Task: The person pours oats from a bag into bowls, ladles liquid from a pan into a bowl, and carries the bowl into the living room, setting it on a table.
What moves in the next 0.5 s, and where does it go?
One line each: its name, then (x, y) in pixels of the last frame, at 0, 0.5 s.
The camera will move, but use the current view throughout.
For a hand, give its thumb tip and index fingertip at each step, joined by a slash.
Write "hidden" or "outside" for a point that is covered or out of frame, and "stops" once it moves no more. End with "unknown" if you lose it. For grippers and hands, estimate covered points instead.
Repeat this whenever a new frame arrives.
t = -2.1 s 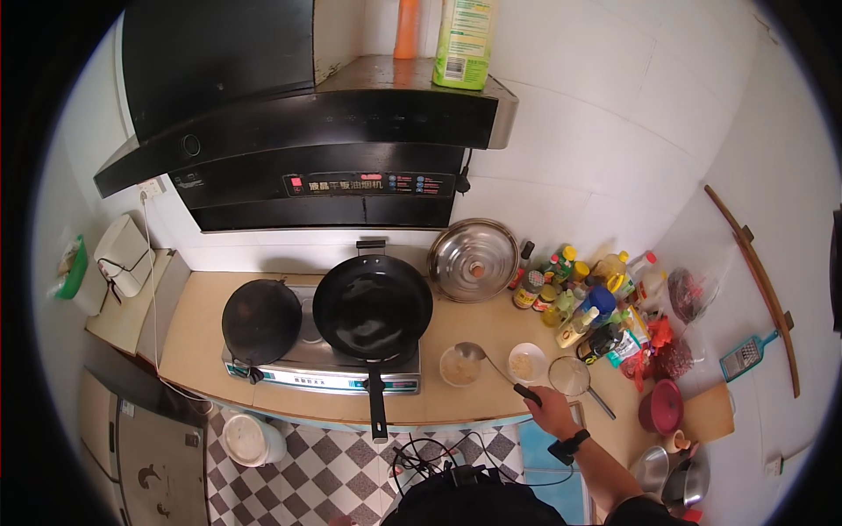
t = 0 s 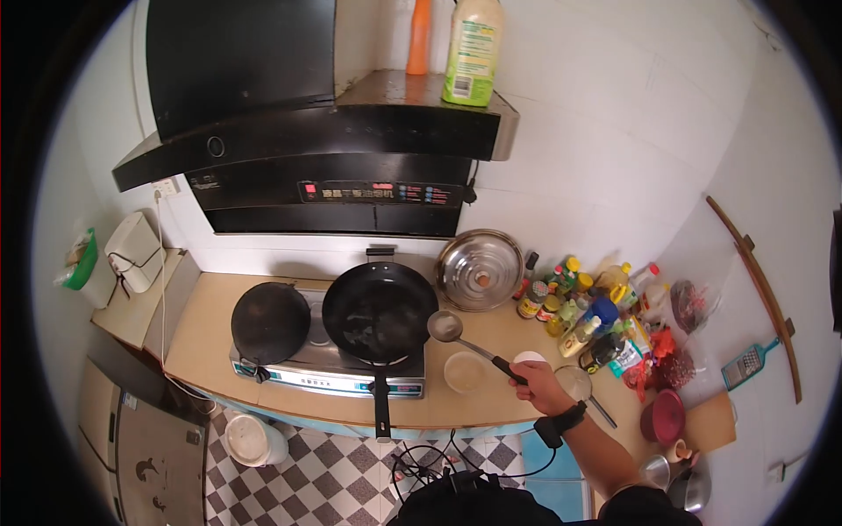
metal ladle with black handle: (478, 350) (507, 376)
right hand: (518, 369)/(515, 376) (530, 398)/(529, 403)

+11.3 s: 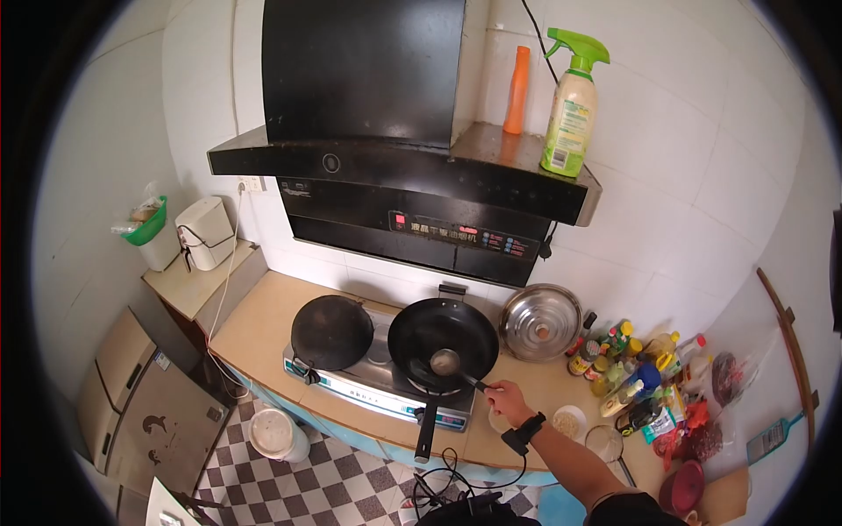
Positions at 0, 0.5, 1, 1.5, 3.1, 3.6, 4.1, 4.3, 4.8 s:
metal ladle with black handle: hidden hidden hidden (596, 428) hidden hidden (458, 374) stops

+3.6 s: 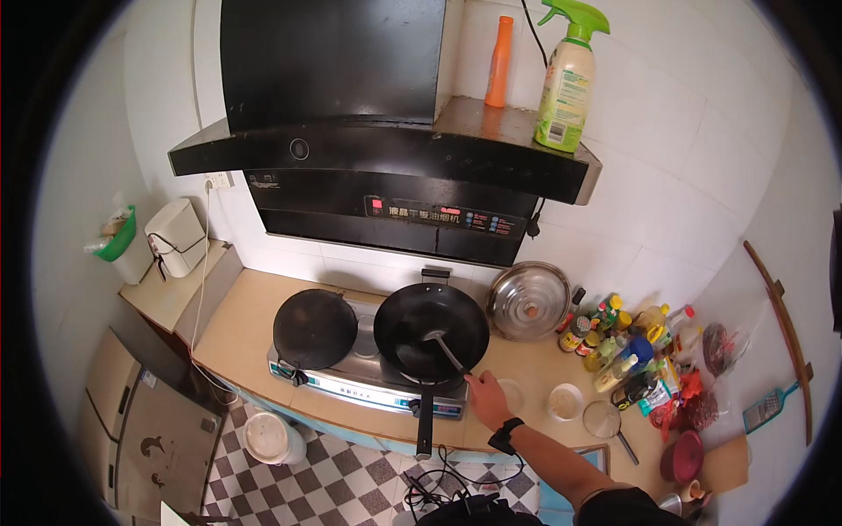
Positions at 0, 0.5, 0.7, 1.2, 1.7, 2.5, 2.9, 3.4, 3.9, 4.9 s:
white bowl of oats and liquid: (508, 396) (508, 396) (508, 396) (508, 396) (508, 396) (508, 396) (504, 399) (504, 398) (503, 409) outside

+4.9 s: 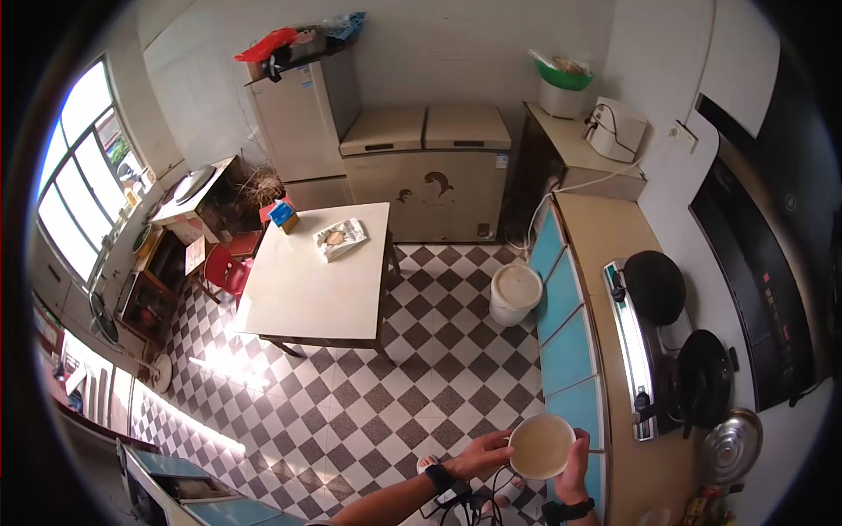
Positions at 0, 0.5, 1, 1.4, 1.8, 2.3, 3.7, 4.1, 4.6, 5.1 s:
white bowl of oats and liquid: (541, 447) (339, 381) (211, 336) (158, 330) (119, 333) (98, 351) (70, 361) (67, 350) (69, 334) (70, 319)
left hand: (511, 449)/(521, 433) (295, 399)/(312, 385) (171, 447)/(181, 441) (179, 489)/(180, 482) (125, 445)/(127, 441) (112, 429)/(112, 426) (72, 388)/(73, 388) (66, 379)/(67, 379) (70, 379)/(71, 379) (74, 372)/(75, 372)
right hand: (584, 440)/(569, 431) (350, 353)/(348, 354) (204, 303)/(208, 313) (150, 302)/(152, 312) (111, 313)/(115, 320) (91, 333)/(94, 339) (67, 351)/(69, 353) (65, 341)/(66, 343) (67, 325)/(69, 327) (68, 312)/(69, 314)

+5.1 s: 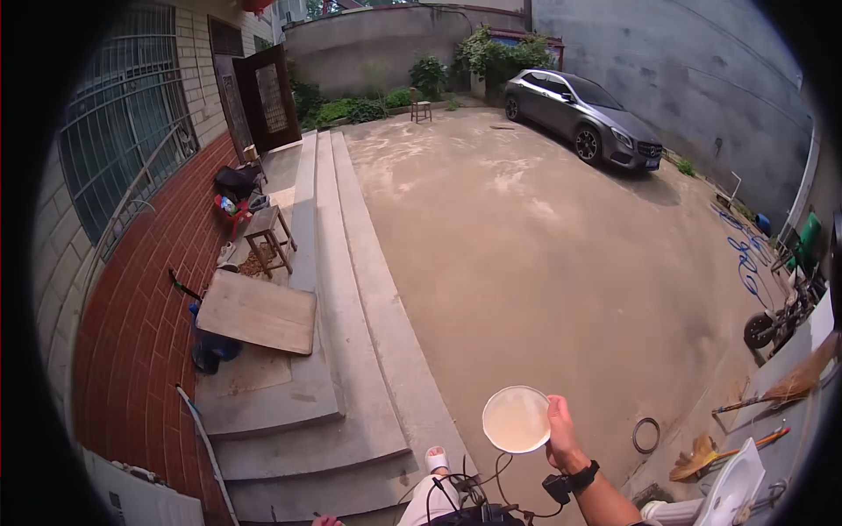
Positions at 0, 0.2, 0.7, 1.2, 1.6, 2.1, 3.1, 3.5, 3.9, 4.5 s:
white bowl of oats and liquid: (517, 419) (481, 312) (416, 196) (379, 155) (360, 140) (340, 127) (309, 109) (300, 103) (294, 102) (284, 102)
left hand: (317, 506)/(321, 506) (299, 402)/(302, 402) (291, 289)/(294, 291) (290, 250)/(295, 252) (293, 194)/(293, 195) (284, 179)/(285, 180) (269, 144)/(269, 145) (267, 133)/(267, 134) (267, 120)/(268, 120) (263, 127)/(263, 129)
right hand: (550, 390)/(537, 394) (515, 292)/(504, 299) (437, 182)/(432, 189) (389, 141)/(386, 147) (370, 131)/(368, 136) (347, 119)/(346, 123) (315, 104)/(314, 106) (305, 98)/(304, 101) (299, 97)/(298, 100) (288, 98)/(287, 100)

